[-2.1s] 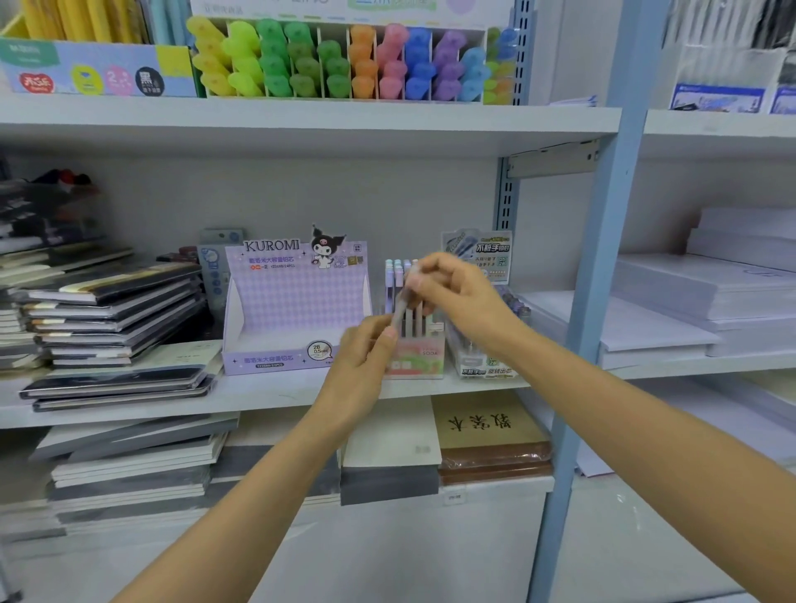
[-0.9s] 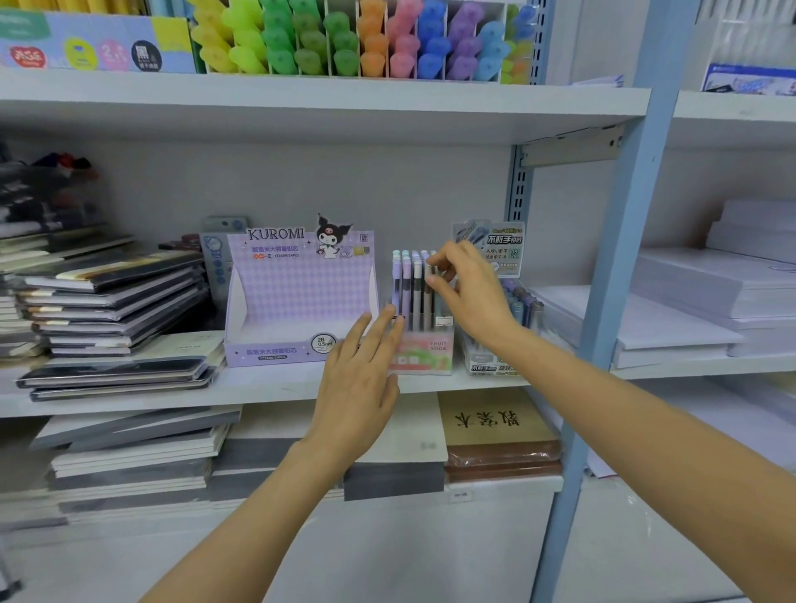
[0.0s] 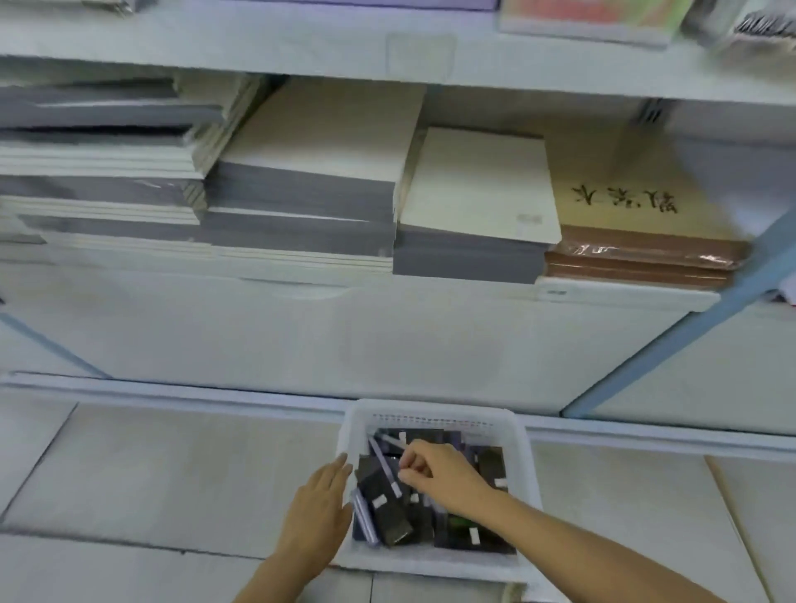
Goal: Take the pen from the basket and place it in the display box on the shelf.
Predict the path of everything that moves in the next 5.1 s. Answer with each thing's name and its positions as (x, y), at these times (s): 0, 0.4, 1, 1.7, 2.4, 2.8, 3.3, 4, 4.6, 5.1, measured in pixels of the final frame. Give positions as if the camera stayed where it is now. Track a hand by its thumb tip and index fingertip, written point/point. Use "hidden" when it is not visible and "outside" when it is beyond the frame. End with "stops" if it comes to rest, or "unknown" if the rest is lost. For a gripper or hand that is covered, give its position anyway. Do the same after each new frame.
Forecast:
purple pen: (384, 466) (382, 460) (330, 455) (309, 457) (325, 454) (418, 355) (637, 111) outside outside outside
grey pen with white tip: (392, 440) (392, 440) (403, 444) (328, 511) hidden hidden hidden outside outside outside
short purple lead tube: (364, 517) (364, 517) (364, 517) (364, 517) (372, 476) (458, 336) outside outside outside hidden
left hand: (357, 487)/(354, 446) (343, 491)/(357, 476) (336, 461)/(348, 474) (320, 459)/(334, 468) (335, 455)/(344, 472) (450, 357)/(460, 371) (672, 109)/(721, 133) outside outside outside
right hand: (396, 472)/(397, 467) (394, 485)/(396, 476) (422, 457)/(425, 446) (368, 494)/(365, 480) (367, 465)/(374, 444) (467, 323)/(453, 306) outside outside outside unknown

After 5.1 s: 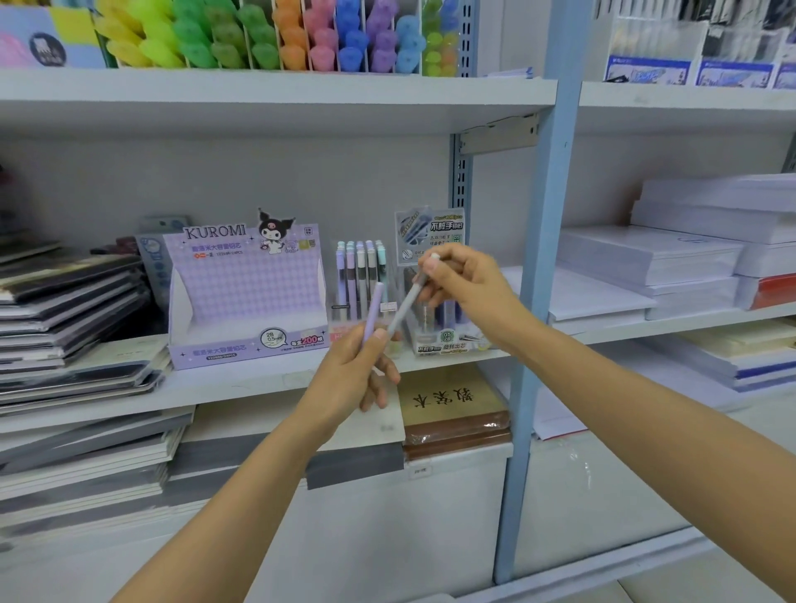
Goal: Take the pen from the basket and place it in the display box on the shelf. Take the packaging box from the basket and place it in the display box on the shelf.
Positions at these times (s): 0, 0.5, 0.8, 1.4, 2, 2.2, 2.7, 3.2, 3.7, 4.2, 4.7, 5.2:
purple pen: (372, 320) (342, 304) (324, 294) (332, 293) (340, 280) (322, 286) (366, 273) (394, 273) (384, 279) stops
grey pen with white tip: (408, 302) (394, 272) (391, 270) (381, 280) hidden hidden hidden hidden hidden hidden hidden hidden
pink and clear pen display box: (348, 331) (348, 331) (348, 331) (348, 331) (348, 331) (348, 331) (348, 331) (348, 331) (348, 331) (377, 330) (381, 329) (370, 326)
lead tube display box with header card: (442, 326) (442, 326) (442, 326) (442, 326) (442, 326) (442, 326) (442, 326) (442, 326) (442, 326) (442, 326) (435, 312) (436, 305)
left hand: (383, 326)/(401, 335) (322, 311)/(336, 317) (325, 311)/(342, 314) (328, 312)/(349, 314) (317, 296)/(325, 298) (302, 281)/(308, 276) (348, 295)/(355, 282) (355, 354)/(344, 297) (355, 360)/(344, 296) (365, 354)/(356, 296) (368, 355)/(362, 292) (340, 414)/(338, 369)
right hand: (428, 264)/(419, 266) (403, 238)/(399, 243) (394, 241)/(389, 249) (380, 255)/(386, 245) (390, 254)/(384, 252) (377, 315)/(372, 308) (374, 241)/(367, 238) (399, 243)/(394, 247) (380, 267)/(382, 255) (391, 319)/(383, 287) (412, 339)/(405, 287) (385, 380)/(371, 356)

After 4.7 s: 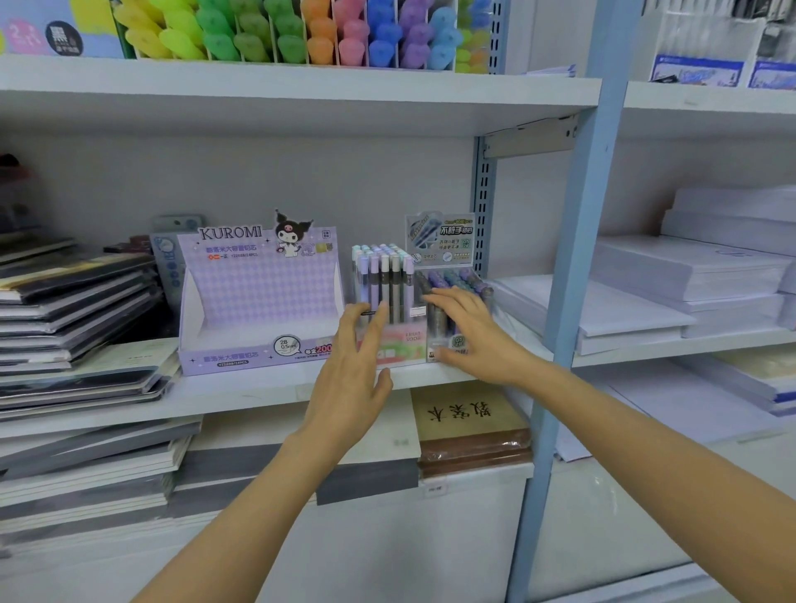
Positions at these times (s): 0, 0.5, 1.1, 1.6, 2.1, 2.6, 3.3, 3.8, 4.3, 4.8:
black lead box with orange picture: hidden hidden hidden hidden hidden hidden outside outside (295, 551) (276, 511)
black lead box with purple picture: hidden hidden hidden hidden hidden hidden hidden outside (256, 531) (228, 497)
left hand: (386, 367)/(383, 301) (355, 430)/(355, 382) outside outside outside outside outside outside/(342, 600) (291, 540)/(281, 522) (262, 513)/(258, 480)
right hand: (433, 351)/(427, 296) (404, 395)/(391, 369) outside outside outside outside outside (331, 590)/(324, 581) (283, 499)/(281, 484) (254, 433)/(298, 431)

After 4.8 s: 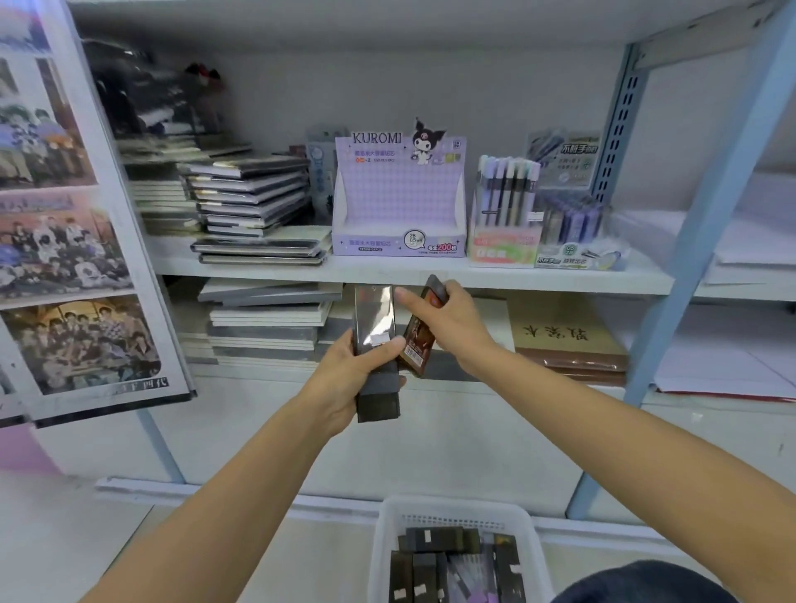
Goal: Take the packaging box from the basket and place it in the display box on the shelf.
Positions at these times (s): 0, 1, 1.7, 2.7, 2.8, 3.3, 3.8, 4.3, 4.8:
black lead box with orange picture: (423, 327) (374, 181) (344, 173) (342, 182) (340, 180) stops
black lead box with purple picture: (376, 329) (302, 210) (299, 188) (303, 190) (303, 189) (338, 183) (346, 175) (344, 181) (387, 161)
black lead box with red-orange picture: (378, 405) (311, 282) (303, 260) (302, 259) (303, 260) (317, 250) (313, 227) (318, 231) (310, 233)
left hand: (403, 340)/(392, 329) (330, 225)/(321, 229) (327, 204)/(312, 207) (330, 207)/(317, 206) (331, 207)/(317, 203) (343, 205)/(341, 211) (302, 139)/(340, 184) (344, 185)/(337, 191) (312, 210)/(329, 215)
right hand: (396, 289)/(425, 299) (393, 185)/(390, 176) (364, 178)/(362, 169) (360, 190)/(357, 174) (355, 185)/(355, 170) (368, 158)/(364, 144) (380, 194)/(384, 193) (364, 196)/(356, 194) (398, 139)/(397, 123)

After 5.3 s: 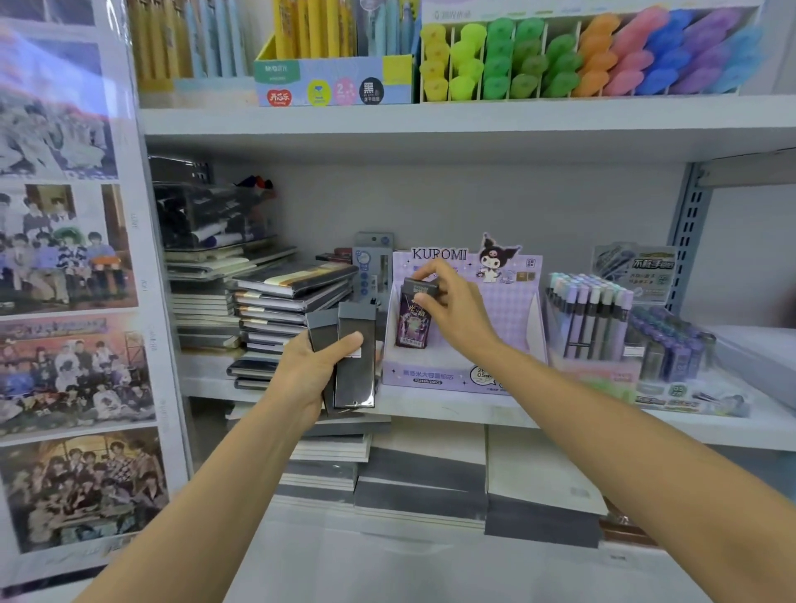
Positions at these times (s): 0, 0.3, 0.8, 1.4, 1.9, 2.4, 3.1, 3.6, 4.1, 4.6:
black lead box with red-orange picture: (356, 356) (354, 366) (355, 369) (398, 365) (436, 323) (425, 319) (413, 324) (419, 316) stops
black lead box with orange picture: (323, 342) (324, 347) (325, 349) (362, 346) (373, 371) (353, 360) (354, 369) (363, 366) (404, 342) (439, 310)
left hand: (360, 336)/(356, 329) (360, 348)/(357, 343) (362, 349)/(356, 342) (396, 329)/(396, 332) (389, 345)/(392, 345) (361, 342)/(366, 339) (364, 348)/(369, 346) (377, 347)/(378, 339) (391, 319)/(430, 353) (415, 359)/(390, 321)
right hand: (417, 296)/(418, 283) (412, 294)/(412, 285) (410, 301)/(404, 286) (402, 318)/(398, 312) (435, 294)/(440, 274) (419, 303)/(418, 285) (404, 309)/(397, 291) (417, 292)/(411, 273) (432, 291)/(421, 290) (454, 280)/(457, 265)

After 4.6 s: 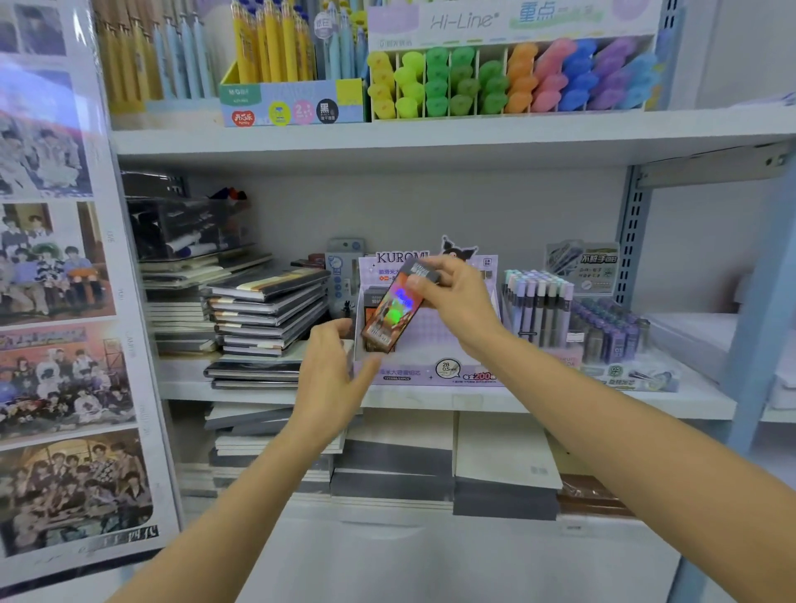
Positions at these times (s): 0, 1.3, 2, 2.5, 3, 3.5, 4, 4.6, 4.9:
black lead box with orange picture: (399, 307) (380, 327) stops
left hand: (377, 352)/(354, 319) (372, 416)/(379, 362) (428, 590)/(437, 550) outside outside outside outside outside outside
right hand: (410, 279)/(413, 266) (381, 303)/(374, 290) (454, 531)/(446, 538) outside outside outside outside outside outside/(482, 570)

